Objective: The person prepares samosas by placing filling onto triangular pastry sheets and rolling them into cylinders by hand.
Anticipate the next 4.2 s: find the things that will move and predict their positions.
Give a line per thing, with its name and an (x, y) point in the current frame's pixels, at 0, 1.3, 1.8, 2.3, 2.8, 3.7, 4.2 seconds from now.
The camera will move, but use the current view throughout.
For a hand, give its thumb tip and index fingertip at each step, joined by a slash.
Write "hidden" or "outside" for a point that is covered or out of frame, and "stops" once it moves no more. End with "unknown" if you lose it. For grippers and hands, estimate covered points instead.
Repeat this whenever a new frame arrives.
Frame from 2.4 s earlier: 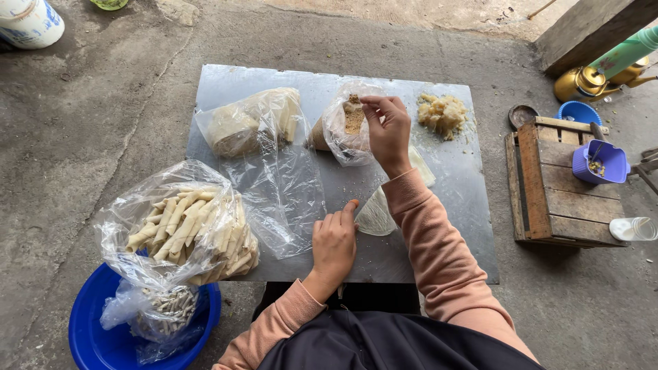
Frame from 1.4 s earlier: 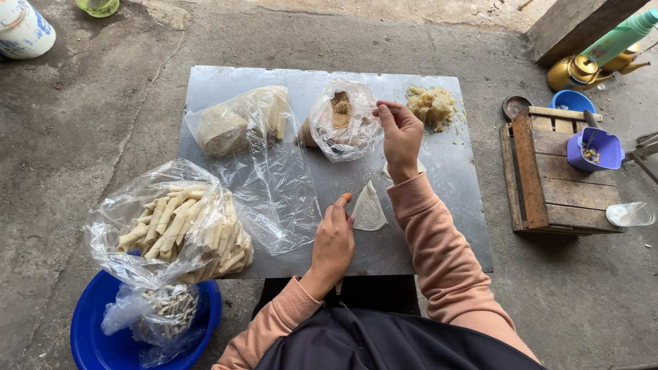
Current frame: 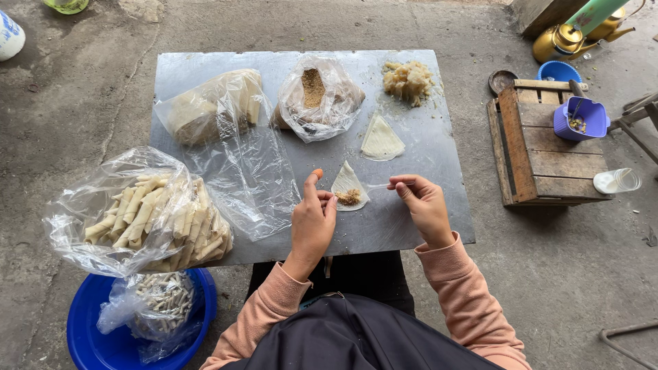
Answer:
triangular pastry sheet: (349, 189) (343, 185) (344, 182) (342, 182) (344, 179) (342, 175) (341, 173)
left hand: (334, 198)/(318, 173) (340, 198)/(330, 169) (340, 205)/(344, 180) (338, 192)/(336, 173) (336, 193)/(345, 179) (339, 182)/(335, 166) (340, 175)/(338, 165)
right hand: (398, 187)/(392, 181) (353, 199)/(350, 191) (346, 205)/(343, 196) (343, 193)/(345, 188) (349, 198)/(348, 194) (346, 183)/(349, 177) (344, 177)/(346, 173)

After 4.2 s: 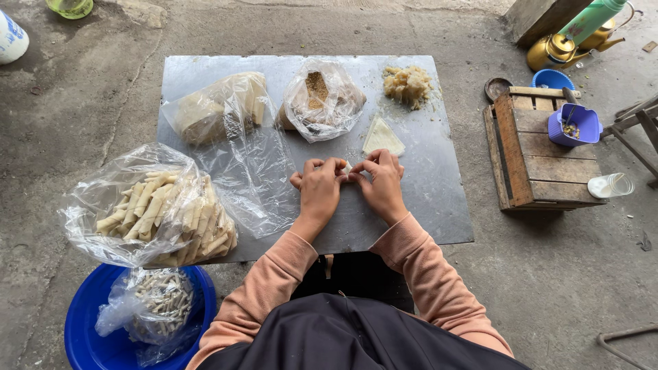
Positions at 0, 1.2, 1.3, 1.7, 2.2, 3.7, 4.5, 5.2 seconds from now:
triangular pastry sheet: (347, 173) (351, 158) (336, 160) hidden hidden hidden hidden hidden
triangular pastry sheet: (382, 138) (382, 138) (382, 138) (382, 138) (380, 141) (355, 187) stops
small clear plastic spoon: hidden hidden hidden hidden hidden (325, 103) (340, 94) (378, 172)
left hand: (346, 175)/(344, 165) (354, 162)/(350, 143) (339, 167)/(332, 145) (141, 207)/(104, 199) (312, 195)/(292, 173) (341, 195)/(330, 169) stops
right hand: (350, 176)/(353, 172) (374, 160)/(378, 151) (375, 154)/(377, 149) (403, 148)/(412, 149) (398, 151)/(408, 147) (325, 109)/(334, 98) (353, 88)/(346, 87) (404, 170)/(395, 167)

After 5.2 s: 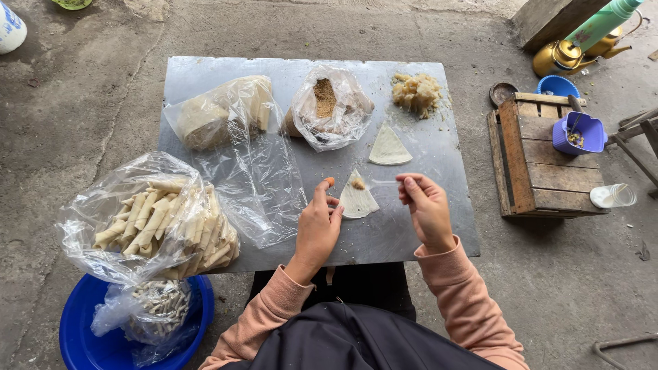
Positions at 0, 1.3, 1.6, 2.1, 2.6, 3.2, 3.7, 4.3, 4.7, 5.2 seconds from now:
triangular pastry sheet: (357, 198) (357, 198) (357, 198) (358, 194) (355, 198) (354, 184) (356, 184) (356, 184) (356, 186) (351, 188)
left hand: (341, 207)/(330, 181) (349, 200)/(340, 174) (353, 200)/(345, 173) (354, 200)/(350, 176) (348, 218)/(354, 194) (350, 190)/(352, 171) (355, 194)/(351, 182) (348, 190)/(351, 178) (350, 193)/(354, 178) (349, 193)/(348, 177)
right hand: (408, 181)/(400, 178) (366, 130)/(382, 105) (380, 207)/(387, 198) (369, 205)/(368, 196) (364, 208)/(359, 203) (358, 195)/(363, 188) stops

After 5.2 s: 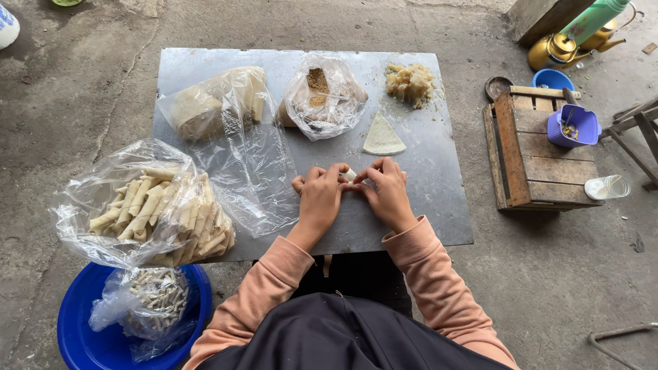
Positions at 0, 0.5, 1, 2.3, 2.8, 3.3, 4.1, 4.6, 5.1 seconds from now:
triangular pastry sheet: (349, 178) (347, 181) (354, 170) (365, 180) (368, 182) (297, 162) hidden hidden hidden
triangular pastry sheet: (382, 138) (382, 138) (382, 138) (382, 138) (382, 138) (382, 138) (377, 136) (357, 174) (360, 173)
left hand: (347, 183)/(346, 167) (343, 175)/(329, 150) (353, 171)/(355, 150) (366, 187)/(342, 149) (361, 191)/(335, 153) (291, 175)/(263, 155) (306, 197)/(291, 175) (346, 193)/(335, 173) (348, 189)/(337, 167)
right hand: (356, 185)/(358, 180) (349, 172)/(359, 164) (375, 155)/(382, 144) (374, 190)/(376, 173) (376, 185)/(373, 184) (386, 166)/(404, 148) (383, 136)/(381, 126) (384, 157)/(362, 145) (425, 123)/(409, 101)

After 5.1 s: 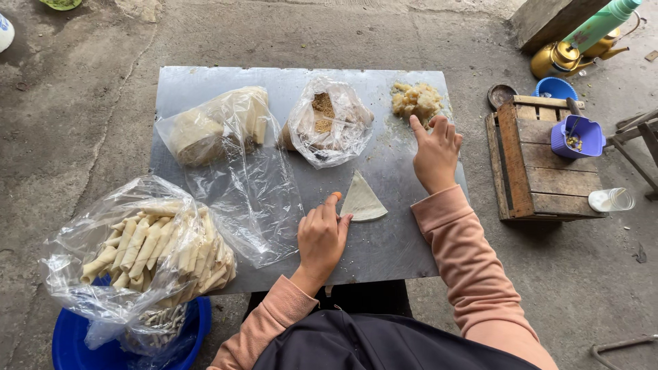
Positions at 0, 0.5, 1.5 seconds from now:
right hand: (430, 144)/(415, 120) (400, 170)/(376, 164) (337, 136)/(343, 117)

